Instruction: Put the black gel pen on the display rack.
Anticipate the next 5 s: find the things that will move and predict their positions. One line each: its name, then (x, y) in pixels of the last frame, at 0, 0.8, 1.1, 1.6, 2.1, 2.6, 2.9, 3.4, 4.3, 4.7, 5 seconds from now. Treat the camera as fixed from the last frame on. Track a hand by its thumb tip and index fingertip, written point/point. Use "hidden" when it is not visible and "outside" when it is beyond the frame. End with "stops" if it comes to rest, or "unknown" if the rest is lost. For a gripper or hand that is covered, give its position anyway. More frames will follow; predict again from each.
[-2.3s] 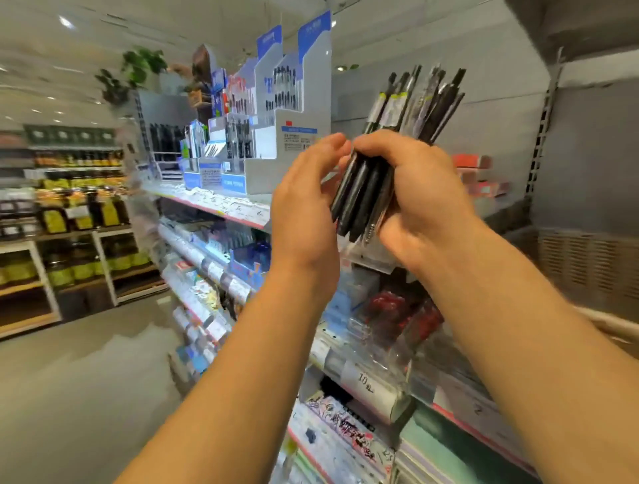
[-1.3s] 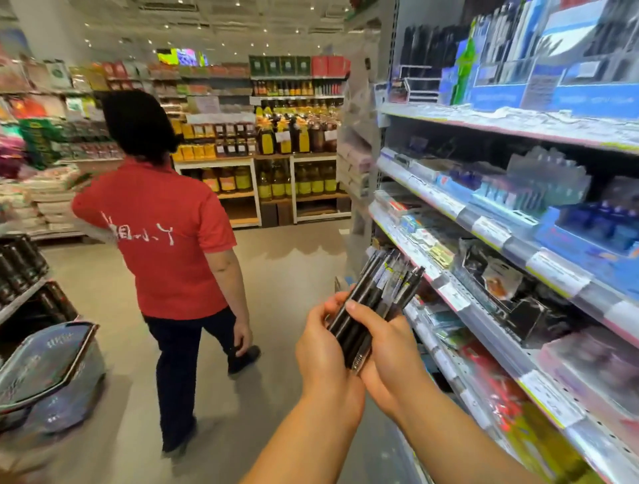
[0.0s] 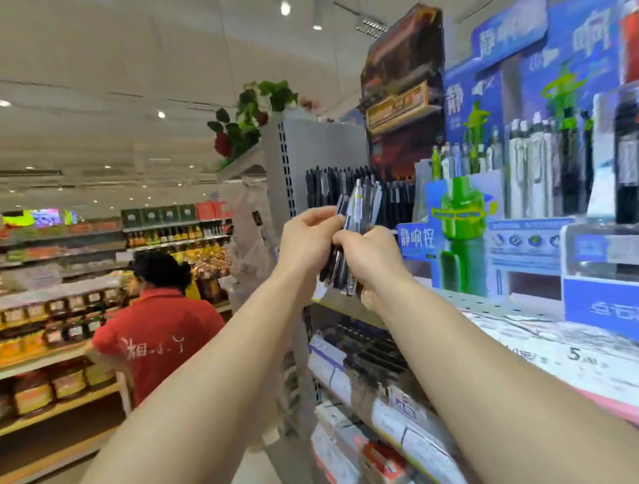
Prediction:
bunch of black gel pens: (349, 239) (379, 193) (392, 197) (385, 197) (376, 203) (365, 207) (376, 196) (376, 198) (375, 201) (374, 202) (359, 208)
clear-barrel gel pen: hidden hidden hidden hidden (362, 202) (344, 209) (324, 201) (336, 204) hidden hidden hidden
black gel pen: hidden hidden hidden hidden hidden hidden hidden hidden (362, 197) (358, 203) (338, 209)
left hand: (344, 218)/(340, 210) (343, 182)/(332, 149) (346, 190)/(338, 162) (349, 188)/(355, 181) (345, 192)/(346, 197) (335, 184)/(338, 181) (322, 185)/(313, 165) (333, 187)/(330, 169) (350, 202)/(352, 165) (341, 194)/(348, 167) (330, 182)/(327, 169)
right hand: (330, 237)/(335, 243) (362, 195)/(361, 187) (377, 205)/(373, 186) (370, 205)/(369, 195) (359, 212)/(358, 203) (348, 215)/(346, 207) (359, 204)/(357, 191) (362, 209)/(357, 195) (355, 204)/(359, 203) (356, 206)/(357, 202) (343, 212)/(340, 212)

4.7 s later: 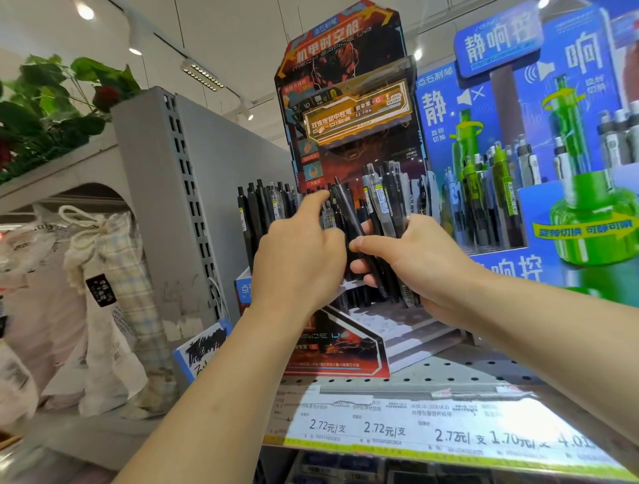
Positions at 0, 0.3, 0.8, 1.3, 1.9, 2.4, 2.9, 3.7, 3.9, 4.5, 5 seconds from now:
bunch of black gel pens: (389, 230) (373, 240) (387, 234) (376, 240) (376, 241) (376, 237) (379, 238) (378, 236) (377, 241) stops
black gel pen: (356, 234) (329, 247) (307, 231) (309, 238) hidden hidden hidden hidden hidden hidden hidden
black gel pen: hidden hidden hidden hidden hidden hidden (352, 230) (305, 229) (310, 235) stops
left hand: (329, 221)/(326, 178) (310, 201)/(301, 177) (306, 206)/(298, 173) (307, 194)/(304, 168) (310, 218)/(318, 184) (327, 211)/(326, 192) (314, 226)/(315, 210) (291, 187)/(276, 153) (308, 201)/(300, 174) (301, 187)/(308, 171) (303, 181)/(307, 158)
right hand: (352, 239)/(356, 233) (335, 251)/(335, 252) (359, 234)/(354, 230) (348, 239)/(346, 238) (348, 238)/(347, 242) (349, 237)/(353, 232) (348, 240)/(352, 238) (346, 230)/(345, 233) (345, 236)/(342, 239) (346, 242)/(340, 246) (350, 243)/(344, 247)

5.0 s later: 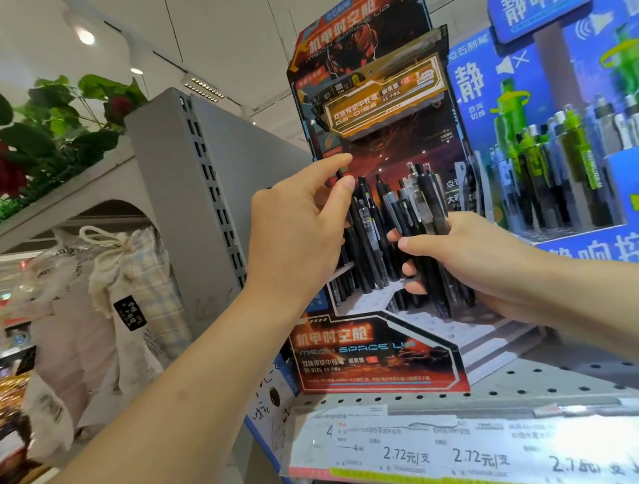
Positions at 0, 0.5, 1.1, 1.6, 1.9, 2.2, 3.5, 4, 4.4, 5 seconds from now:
bunch of black gel pens: (427, 237) (429, 237) (426, 239) (432, 238) (431, 242) (432, 241) (436, 242) (429, 244) (433, 242) (424, 251)
black gel pen: (402, 230) (405, 233) (395, 249) (346, 246) (352, 249) (356, 252) hidden hidden hidden hidden
black gel pen: hidden hidden hidden (416, 235) (408, 239) (401, 248) (341, 250) (346, 249) hidden hidden
clear-barrel gel pen: hidden hidden hidden hidden hidden hidden hidden (419, 245) (422, 242) (383, 257)
left hand: (343, 173)/(344, 147) (360, 215)/(363, 194) (377, 203)/(375, 185) (334, 196)/(324, 173) (335, 208)/(342, 177) (345, 206)/(350, 180) (318, 203)/(303, 195) (344, 218)/(357, 175) (343, 239)/(350, 191) (359, 220)/(356, 202)
right hand: (396, 238)/(388, 243) (396, 240)/(389, 243) (385, 247)/(378, 253) (398, 241)/(384, 243) (391, 244)/(383, 248) (389, 252)/(381, 255) (399, 235)/(392, 222) (397, 244)/(396, 240) (403, 249)/(383, 236) (378, 265)/(362, 264)

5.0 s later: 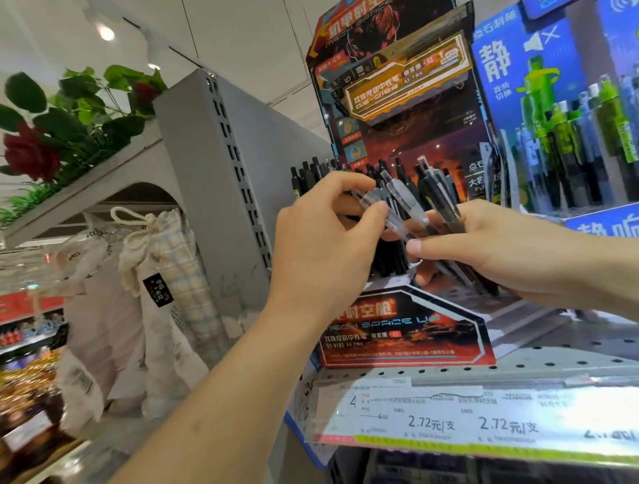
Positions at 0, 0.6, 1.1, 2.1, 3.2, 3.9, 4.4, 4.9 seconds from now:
bunch of black gel pens: (447, 228) (451, 221) (460, 211) (412, 155) (398, 192) (402, 190) (415, 212) (441, 192)
clear-barrel gel pen: (404, 234) (326, 228) (359, 221) (366, 232) stops
clear-barrel gel pen: (419, 218) (429, 211) (438, 222) (401, 206) (383, 226) stops
clear-barrel gel pen: hidden hidden hidden hidden hidden (387, 185) (358, 239) (331, 234)
left hand: (382, 197)/(379, 178) (283, 191)/(263, 175) (355, 200)/(355, 147) (347, 236)/(346, 210) (354, 260)/(349, 253) (355, 262)/(348, 249) (310, 212)/(298, 182) (304, 174)/(289, 157)
right hand: (400, 242)/(383, 242) (406, 219)/(393, 222) (411, 205)/(393, 215) (386, 180)/(370, 99) (370, 210)/(351, 181) (373, 202)/(357, 199) (371, 208)/(346, 219) (413, 152)/(384, 137)

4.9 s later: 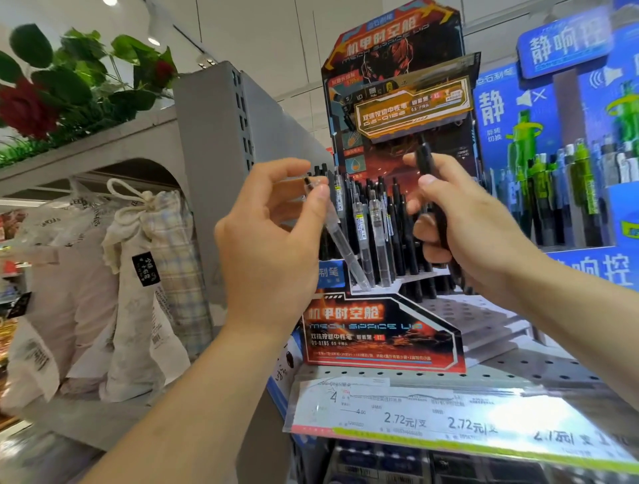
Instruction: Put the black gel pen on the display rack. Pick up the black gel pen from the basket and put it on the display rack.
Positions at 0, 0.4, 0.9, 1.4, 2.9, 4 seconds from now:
bunch of black gel pens: (437, 215) (427, 204) (392, 223) hidden hidden hidden
clear-barrel gel pen: (339, 237) (358, 237) hidden hidden hidden hidden
left hand: (322, 179)/(314, 161) (356, 230)/(362, 175) (346, 276)/(347, 255) (350, 280)/(353, 259) unknown
right hand: (418, 175)/(395, 157) (411, 178)/(416, 134) (385, 216)/(388, 140) (374, 261)/(361, 183) unknown

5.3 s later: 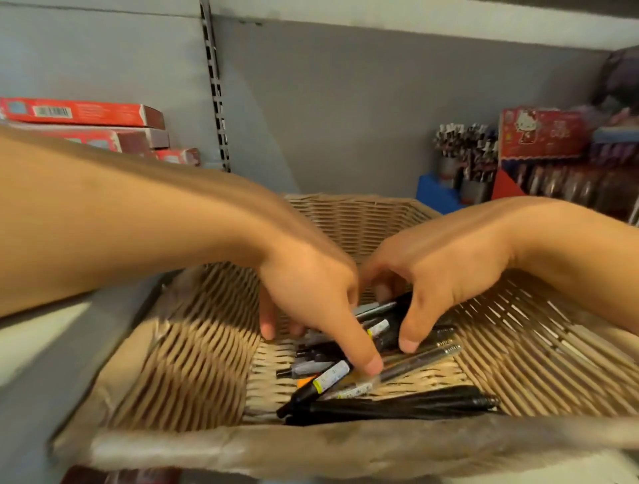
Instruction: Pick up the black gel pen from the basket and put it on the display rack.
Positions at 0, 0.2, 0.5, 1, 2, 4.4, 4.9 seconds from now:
bunch of gel pens: hidden (382, 293) (396, 255) (397, 221) (405, 217) (399, 250) (405, 218)
orange gel pen: (312, 380) (312, 380) (312, 380) (312, 380) (312, 380) (365, 252) (365, 197)
clear-barrel gel pen: hidden hidden (362, 323) (371, 321) (391, 240) hidden hidden
small bunch of black gel pens: (394, 405) (394, 405) (394, 405) (394, 405) (394, 405) (394, 405) (377, 351)

